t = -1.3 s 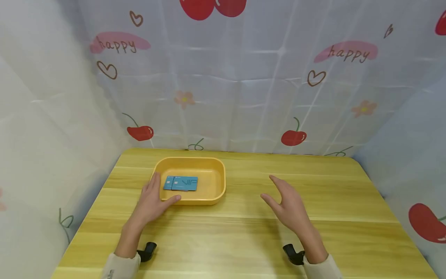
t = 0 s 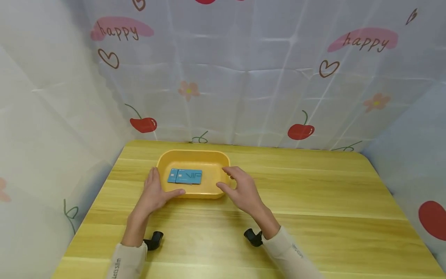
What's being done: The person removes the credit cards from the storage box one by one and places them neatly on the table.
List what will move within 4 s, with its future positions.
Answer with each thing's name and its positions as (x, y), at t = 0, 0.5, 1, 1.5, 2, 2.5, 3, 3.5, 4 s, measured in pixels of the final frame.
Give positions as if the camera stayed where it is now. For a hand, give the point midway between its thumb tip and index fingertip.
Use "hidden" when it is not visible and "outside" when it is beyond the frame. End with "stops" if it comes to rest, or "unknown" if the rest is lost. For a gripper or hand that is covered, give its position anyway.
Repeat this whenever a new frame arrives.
right hand: (221, 177) (207, 172) (195, 173) (188, 172) (188, 172) (188, 174) (190, 176) stops

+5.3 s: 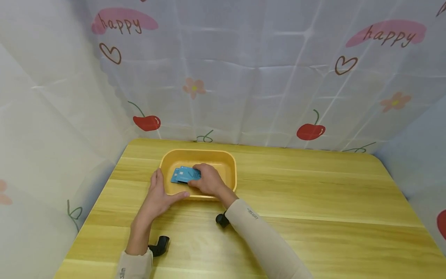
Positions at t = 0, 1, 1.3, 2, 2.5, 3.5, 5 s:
blue VIP card: (190, 174) (205, 175) (218, 176) (239, 177) (251, 173) (254, 180) (252, 178)
right hand: (192, 175) (207, 176) (219, 177) (240, 179) (252, 174) stops

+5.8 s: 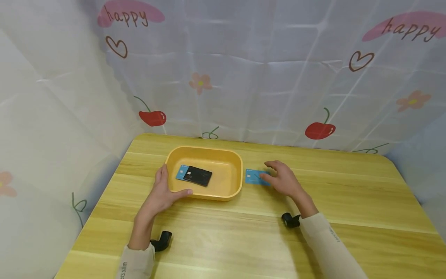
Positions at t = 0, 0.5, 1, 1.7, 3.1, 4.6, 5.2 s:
black VIP card: (198, 176) (198, 176) (198, 176) (198, 176) (196, 175) (208, 172) (226, 172)
right hand: (264, 169) (250, 164) (225, 170) (202, 174) (197, 176) (209, 171) (227, 172)

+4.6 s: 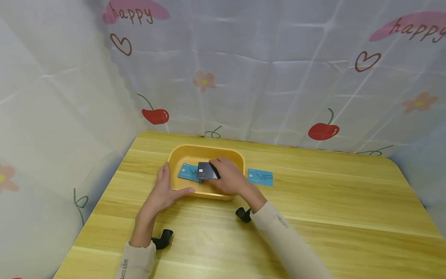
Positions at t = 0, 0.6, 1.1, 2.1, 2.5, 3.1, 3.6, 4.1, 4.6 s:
black VIP card: (210, 171) (228, 171) (245, 172) (269, 178) (278, 182) (286, 181) stops
right hand: (211, 171) (229, 171) (245, 173) (270, 179) (278, 181) (286, 181) stops

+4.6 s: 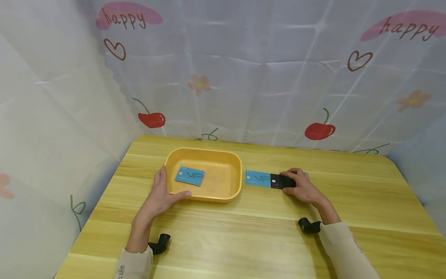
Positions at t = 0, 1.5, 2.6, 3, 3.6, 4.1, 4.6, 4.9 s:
right hand: (284, 181) (264, 165) (225, 168) (209, 169) (192, 172) (191, 175) stops

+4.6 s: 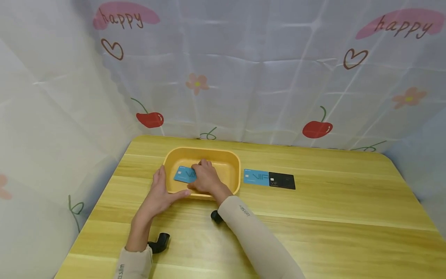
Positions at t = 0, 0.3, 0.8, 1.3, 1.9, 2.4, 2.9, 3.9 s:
blue VIP card: (188, 175) (189, 175) (189, 175) (189, 172) (187, 168) (201, 170) (220, 175) (255, 180)
right hand: (191, 177) (192, 175) (192, 175) (192, 171) (191, 169) (205, 172) (224, 176) (258, 181)

